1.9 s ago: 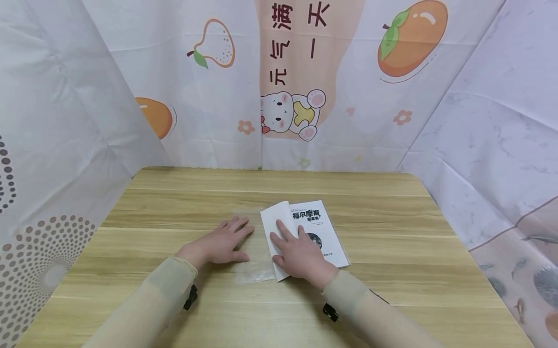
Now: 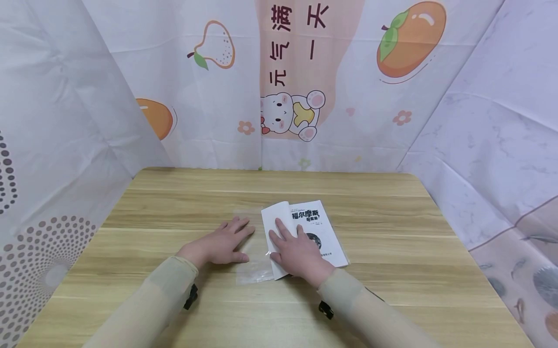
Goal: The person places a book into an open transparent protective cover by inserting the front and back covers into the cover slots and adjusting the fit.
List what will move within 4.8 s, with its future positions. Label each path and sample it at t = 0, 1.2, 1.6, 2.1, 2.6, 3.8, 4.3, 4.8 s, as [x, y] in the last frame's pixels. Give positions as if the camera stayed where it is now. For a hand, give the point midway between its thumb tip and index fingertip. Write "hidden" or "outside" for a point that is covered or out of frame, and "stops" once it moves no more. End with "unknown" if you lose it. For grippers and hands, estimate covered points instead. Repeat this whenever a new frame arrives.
left hand: [256, 245] [257, 245] [257, 245] [258, 245] [262, 250] [265, 254] unknown

